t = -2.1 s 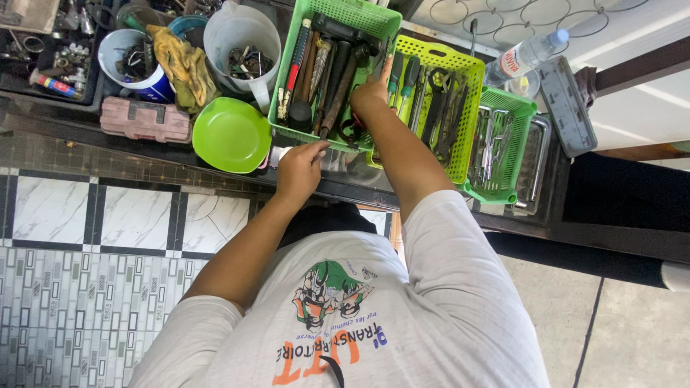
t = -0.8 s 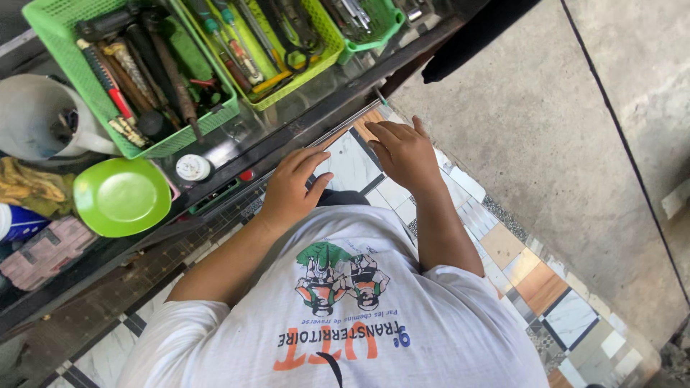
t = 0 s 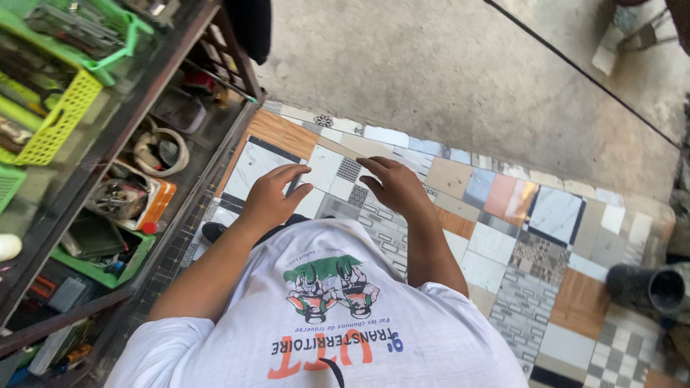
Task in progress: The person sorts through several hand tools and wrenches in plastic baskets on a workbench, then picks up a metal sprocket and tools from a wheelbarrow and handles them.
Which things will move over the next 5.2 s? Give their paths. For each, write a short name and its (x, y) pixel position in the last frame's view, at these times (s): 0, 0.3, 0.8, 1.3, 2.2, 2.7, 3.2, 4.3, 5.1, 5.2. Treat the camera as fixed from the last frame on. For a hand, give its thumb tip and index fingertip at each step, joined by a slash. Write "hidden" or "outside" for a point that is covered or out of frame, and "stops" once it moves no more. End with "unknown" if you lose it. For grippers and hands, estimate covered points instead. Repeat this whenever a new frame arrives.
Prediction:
left hand: (311, 187)/(308, 171) (366, 189)/(365, 172) (419, 165)/(420, 159) (493, 96)/(492, 98) (612, 21)/(608, 21) (675, 19)/(670, 21) outside outside outside outside
right hand: (362, 181)/(359, 162) (425, 199)/(430, 178) (490, 203)/(507, 179) (610, 116)/(608, 104) outside outside outside outside outside outside

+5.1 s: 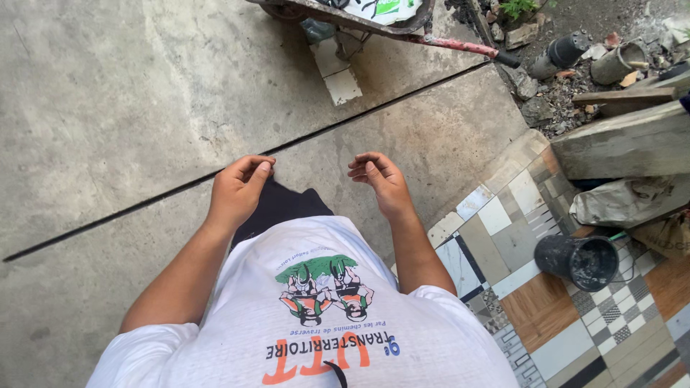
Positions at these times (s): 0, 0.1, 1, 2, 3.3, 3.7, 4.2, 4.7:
long dark metal chisel: hidden hidden hidden outside outside outside (171, 27) (201, 186)
left hand: (266, 165)/(273, 162) (270, 145)/(277, 144) outside outside outside outside (165, 25)/(162, 21) (210, 213)/(201, 215)
right hand: (369, 164)/(359, 158) (370, 150)/(360, 145) outside outside outside outside (202, 13)/(203, 17) (197, 157)/(194, 160)

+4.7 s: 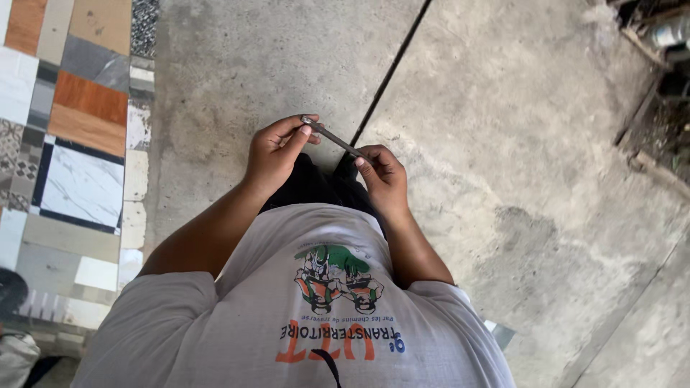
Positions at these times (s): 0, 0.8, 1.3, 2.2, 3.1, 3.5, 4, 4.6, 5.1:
long dark metal chisel: (335, 140) outside outside outside outside outside outside hidden hidden
left hand: (306, 128)/(315, 119) outside outside outside outside outside outside unknown
right hand: (357, 160)/(358, 155) outside outside outside outside outside outside unknown

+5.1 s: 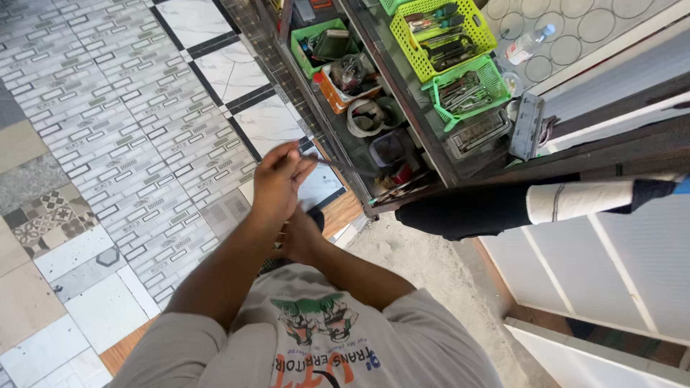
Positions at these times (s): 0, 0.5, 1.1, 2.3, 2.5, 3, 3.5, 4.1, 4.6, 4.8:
long dark metal chisel: (329, 163) (392, 56) (332, 23) outside outside outside outside outside outside outside
left hand: (294, 153)/(298, 146) (354, 45)/(355, 37) (300, 3)/outside outside outside outside outside outside outside outside
right hand: (288, 202)/(269, 203) (310, 124)/(289, 135) (372, 45)/(359, 42) outside outside (372, 2)/(368, 1) outside outside outside outside

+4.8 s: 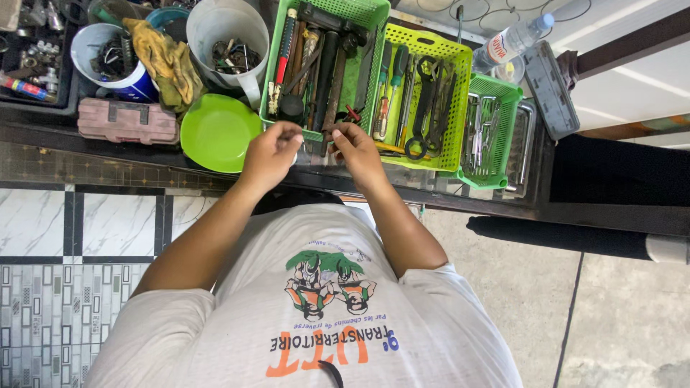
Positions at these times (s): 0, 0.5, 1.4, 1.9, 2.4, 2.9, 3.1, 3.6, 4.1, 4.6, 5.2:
long dark metal chisel: (302, 70) (309, 60) (342, 83) hidden hidden hidden hidden hidden hidden hidden hidden
left hand: (301, 141)/(300, 135) (298, 78)/(297, 79) (352, 85)/(350, 78) (294, 103)/(300, 98) (418, 212)/(448, 201) (497, 308)/(516, 303) (506, 325)/(513, 322) (520, 370)/(519, 371) (571, 372)/(565, 378) outside outside
right hand: (336, 133)/(330, 131) (376, 162)/(370, 158) (388, 177)/(381, 173) (355, 160)/(349, 158) (291, 178)/(283, 157) (432, 255)/(412, 230) (488, 333)/(475, 309) outside outside outside outside

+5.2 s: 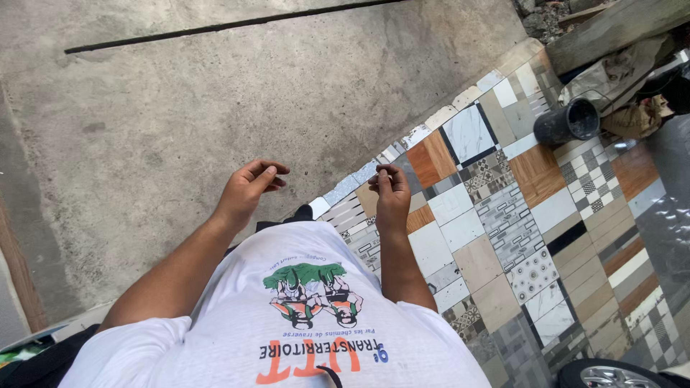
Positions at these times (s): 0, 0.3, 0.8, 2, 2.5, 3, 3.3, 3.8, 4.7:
left hand: (273, 170)/(283, 171) (304, 118)/(313, 121) (296, 19)/(306, 26) outside outside outside outside outside outside
right hand: (384, 171)/(379, 168) (401, 139)/(396, 139) (400, 75)/(396, 74) outside outside outside outside outside outside

